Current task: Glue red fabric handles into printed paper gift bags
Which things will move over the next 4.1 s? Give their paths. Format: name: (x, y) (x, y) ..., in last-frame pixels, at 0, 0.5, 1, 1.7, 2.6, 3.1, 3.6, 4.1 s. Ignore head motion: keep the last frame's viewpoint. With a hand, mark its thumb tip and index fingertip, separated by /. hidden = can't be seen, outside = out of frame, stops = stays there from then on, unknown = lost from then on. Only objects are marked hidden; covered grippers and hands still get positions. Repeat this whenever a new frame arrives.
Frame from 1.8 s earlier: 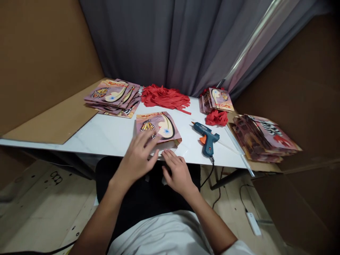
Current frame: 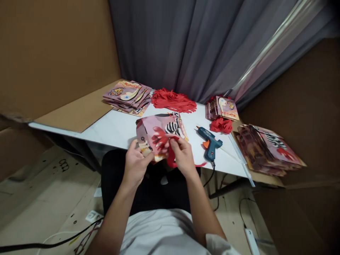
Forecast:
pink printed paper gift bag: (161, 135) (157, 141) (153, 143) (148, 141) (151, 143) (159, 142) (157, 142) (153, 145)
red fabric handle strip: (173, 156) (176, 168) (179, 171) (180, 169) (184, 172) (178, 179) (179, 189) (173, 175)
left hand: (161, 152)/(146, 140) (169, 162)/(154, 148) (171, 167)/(155, 150) (172, 169)/(158, 152) (171, 168)/(161, 151) (171, 166)/(166, 149) (169, 163)/(162, 146) (164, 162)/(156, 146)
right hand: (170, 138)/(164, 139) (170, 161)/(168, 159) (173, 161)/(172, 159) (173, 164)/(171, 162) (174, 166)/(173, 170) (176, 169)/(176, 172) (172, 166)/(173, 170) (163, 166)/(168, 162)

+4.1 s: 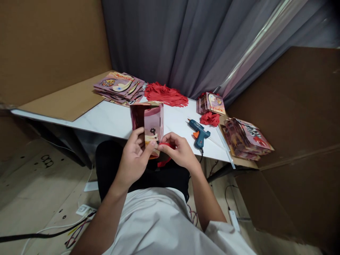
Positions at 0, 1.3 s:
pink printed paper gift bag: (148, 127) (135, 122)
red fabric handle strip: (165, 153) (186, 150)
left hand: (158, 140)/(150, 129) (139, 134)/(128, 124)
right hand: (157, 146)/(161, 145) (239, 154)/(236, 156)

